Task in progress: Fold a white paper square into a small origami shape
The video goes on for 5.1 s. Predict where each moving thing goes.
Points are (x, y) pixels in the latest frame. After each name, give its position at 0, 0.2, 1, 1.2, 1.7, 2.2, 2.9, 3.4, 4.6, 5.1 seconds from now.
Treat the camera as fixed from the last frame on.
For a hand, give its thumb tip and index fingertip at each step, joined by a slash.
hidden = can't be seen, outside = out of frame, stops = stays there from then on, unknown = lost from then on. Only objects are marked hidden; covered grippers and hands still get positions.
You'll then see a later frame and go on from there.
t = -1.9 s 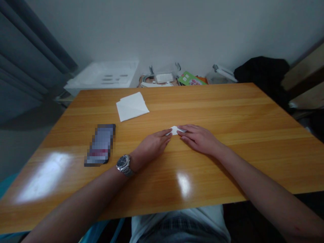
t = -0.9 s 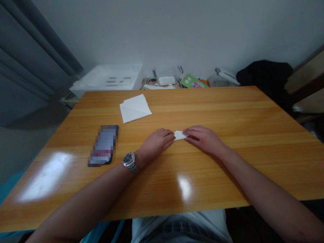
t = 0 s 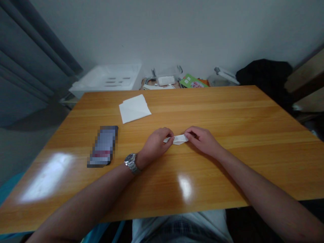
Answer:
left hand: (172, 138)/(172, 139) (174, 139)/(175, 137) (177, 145)/(179, 136) (178, 149)/(179, 138) (175, 143)/(176, 138) (174, 139)/(174, 139) (175, 139)/(174, 140) (175, 137)/(174, 138) (174, 146)/(177, 141) (173, 146)/(178, 141)

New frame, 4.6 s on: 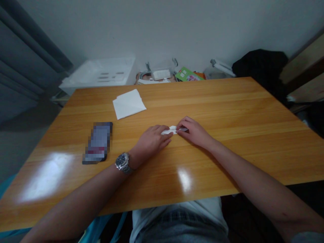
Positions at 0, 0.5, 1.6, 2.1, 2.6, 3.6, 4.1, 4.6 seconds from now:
left hand: (170, 140)/(173, 135) (169, 141)/(173, 135) (172, 149)/(175, 138) (173, 148)/(177, 137) (173, 144)/(175, 133) (169, 133)/(170, 130) (169, 135)/(173, 130) (170, 139)/(174, 132)

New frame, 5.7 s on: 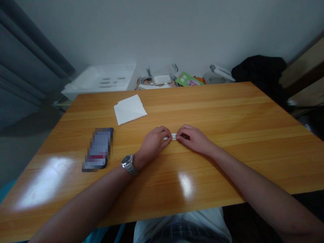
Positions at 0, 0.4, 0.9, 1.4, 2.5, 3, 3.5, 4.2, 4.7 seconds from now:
left hand: (171, 138)/(171, 139) (172, 139)/(172, 139) (171, 139)/(172, 139) (172, 139)/(174, 137) (172, 144)/(175, 139) (171, 146)/(175, 140) (172, 146)/(175, 139) (172, 143)/(174, 139) (169, 145)/(176, 139)

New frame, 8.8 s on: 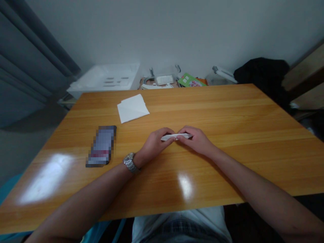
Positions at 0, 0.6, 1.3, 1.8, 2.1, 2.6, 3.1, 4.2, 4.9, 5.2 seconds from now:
left hand: (176, 138)/(174, 136) (175, 137)/(173, 137) (172, 135)/(172, 133) (172, 141)/(176, 136) (172, 141)/(175, 137) (173, 140)/(173, 139) (172, 140)/(174, 137) (172, 145)/(175, 138) (169, 145)/(175, 139) (169, 147)/(174, 139)
right hand: (177, 137)/(178, 138) (177, 137)/(178, 138) (177, 139)/(176, 133) (178, 138)/(177, 135) (179, 138)/(177, 137) (180, 137)/(177, 137) (180, 138)/(177, 137) (181, 145)/(176, 140) (186, 144)/(178, 140) (188, 144)/(179, 140)

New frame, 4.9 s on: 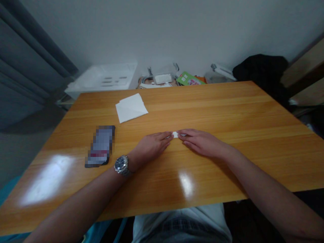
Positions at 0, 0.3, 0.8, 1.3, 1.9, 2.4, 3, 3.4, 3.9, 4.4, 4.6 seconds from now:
left hand: (169, 144)/(174, 138) (168, 146)/(173, 138) (169, 145)/(176, 138) (172, 143)/(176, 137) (172, 139)/(172, 137) stops
right hand: (185, 143)/(177, 139) (187, 143)/(178, 139) (185, 142)/(177, 139) (182, 139)/(178, 139) (179, 139)/(177, 139) (178, 139)/(176, 139) (178, 138)/(176, 139) (177, 138)/(175, 137) stops

